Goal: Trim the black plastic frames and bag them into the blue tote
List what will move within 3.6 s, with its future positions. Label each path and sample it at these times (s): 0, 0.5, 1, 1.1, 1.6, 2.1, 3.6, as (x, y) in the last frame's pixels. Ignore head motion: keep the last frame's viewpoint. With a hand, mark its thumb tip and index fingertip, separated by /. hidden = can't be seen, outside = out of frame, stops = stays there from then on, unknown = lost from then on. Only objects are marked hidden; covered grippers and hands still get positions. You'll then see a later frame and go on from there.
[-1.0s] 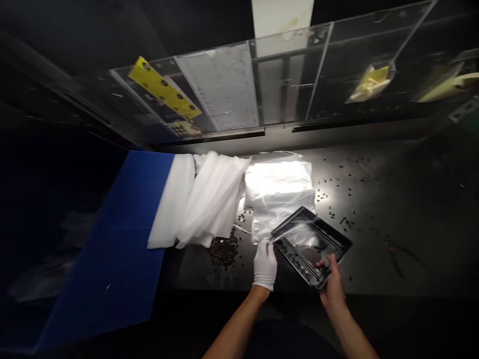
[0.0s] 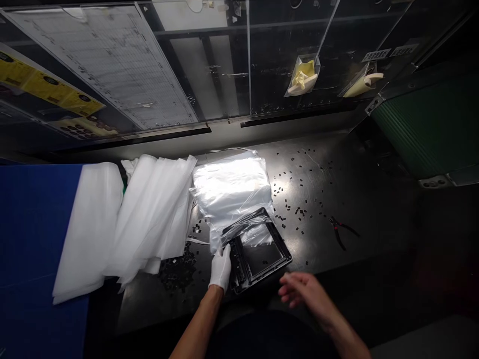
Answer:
black plastic frame: (256, 251) (257, 284) (259, 279) (260, 275) (268, 282) (269, 286) (250, 298)
clear plastic bag: (234, 202) (238, 213) (240, 221) (241, 221) (248, 232) (252, 240) (246, 279)
left hand: (228, 244)/(227, 243) (218, 266)/(223, 263) (222, 267)/(226, 265) (221, 264)/(224, 260) (233, 266)/(232, 274) (238, 257)/(234, 259) (179, 309)/(199, 291)
right hand: (284, 272)/(280, 280) (277, 245)/(275, 242) (286, 255)/(285, 246) (283, 255)/(284, 244) (292, 264)/(291, 251) (293, 268)/(292, 255) (324, 273)/(301, 256)

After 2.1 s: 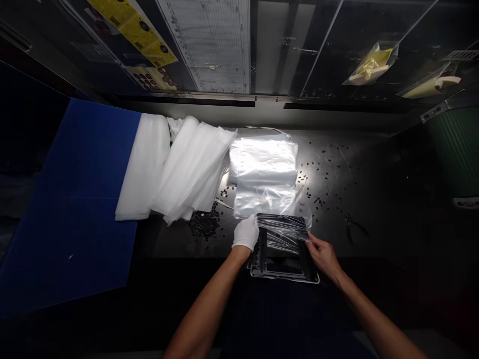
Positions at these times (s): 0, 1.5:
clear plastic bag: (274, 211) (285, 230)
left hand: (260, 221)/(255, 222) (235, 235)/(247, 228)
right hand: (307, 241)/(306, 232) (351, 240)/(331, 226)

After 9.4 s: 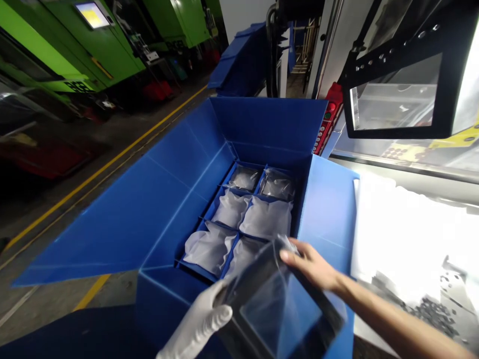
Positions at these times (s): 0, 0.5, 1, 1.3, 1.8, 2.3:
black plastic frame: (278, 307) (250, 215) (259, 214) (267, 218) (267, 220) (267, 223)
clear plastic bag: (278, 304) (252, 213) (260, 213) (268, 218) (269, 218) (269, 222)
left hand: (237, 307)/(243, 281) (235, 218)/(234, 218) (240, 214)/(240, 216) (248, 221)/(247, 224) (257, 224)/(251, 218) (268, 225)/(264, 214)
right hand: (281, 252)/(276, 255) (242, 189)/(245, 187) (252, 189)/(255, 189) (255, 198)/(257, 195) (265, 216)/(268, 199) (271, 224)/(270, 213)

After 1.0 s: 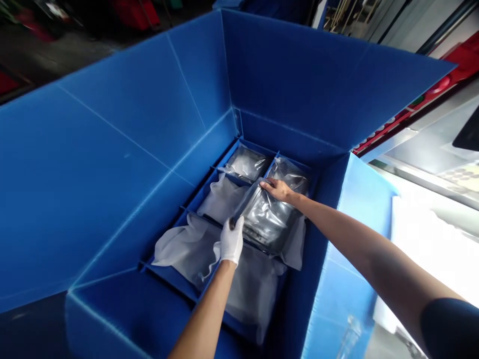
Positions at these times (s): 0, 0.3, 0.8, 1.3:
black plastic frame: (264, 217) (273, 223) (273, 225) (269, 226)
clear plastic bag: (266, 216) (274, 223) (275, 224) (271, 225)
left hand: (240, 215)/(238, 215) (248, 223)/(245, 226) (259, 229)/(250, 218) (269, 229)/(266, 214)
right hand: (260, 183)/(263, 182) (260, 194)/(263, 190) (271, 219)/(277, 198) (273, 229)/(273, 214)

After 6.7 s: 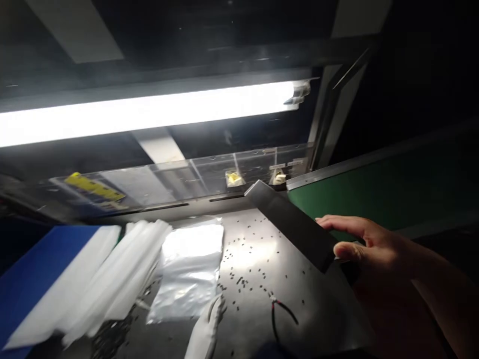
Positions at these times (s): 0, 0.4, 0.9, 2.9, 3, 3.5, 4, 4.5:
black plastic frame: (293, 225) (186, 296) (169, 328) (202, 315) (190, 308) (199, 303) (195, 308) (195, 311)
left hand: (215, 298)/(221, 294) (164, 316)/(187, 303) (134, 312)/(163, 298) unknown
right hand: (335, 247)/(316, 227) (203, 308)/(197, 305) (187, 328)/(185, 325) outside/(215, 335) outside/(214, 334) (244, 357)/(221, 332) (212, 280)/(207, 285) (206, 285)/(201, 292)

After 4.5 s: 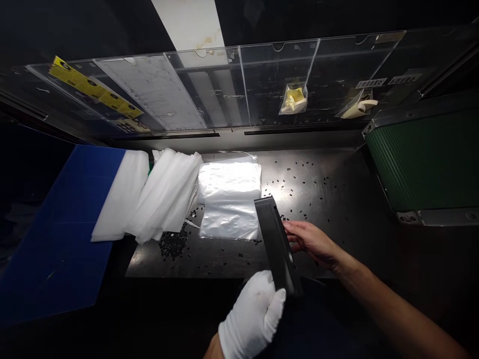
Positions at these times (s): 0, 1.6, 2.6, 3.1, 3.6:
black plastic frame: (278, 247) (255, 250) (261, 248) (255, 249) (248, 258)
left hand: (287, 293)/(299, 289) (230, 209)/(258, 214) (233, 214)/(261, 216) (228, 210)/(253, 214) (221, 221)/(246, 221)
right hand: (282, 224)/(272, 227) (286, 274)/(271, 260) (282, 266)/(266, 251) (280, 268)/(268, 255) (278, 270)/(263, 260)

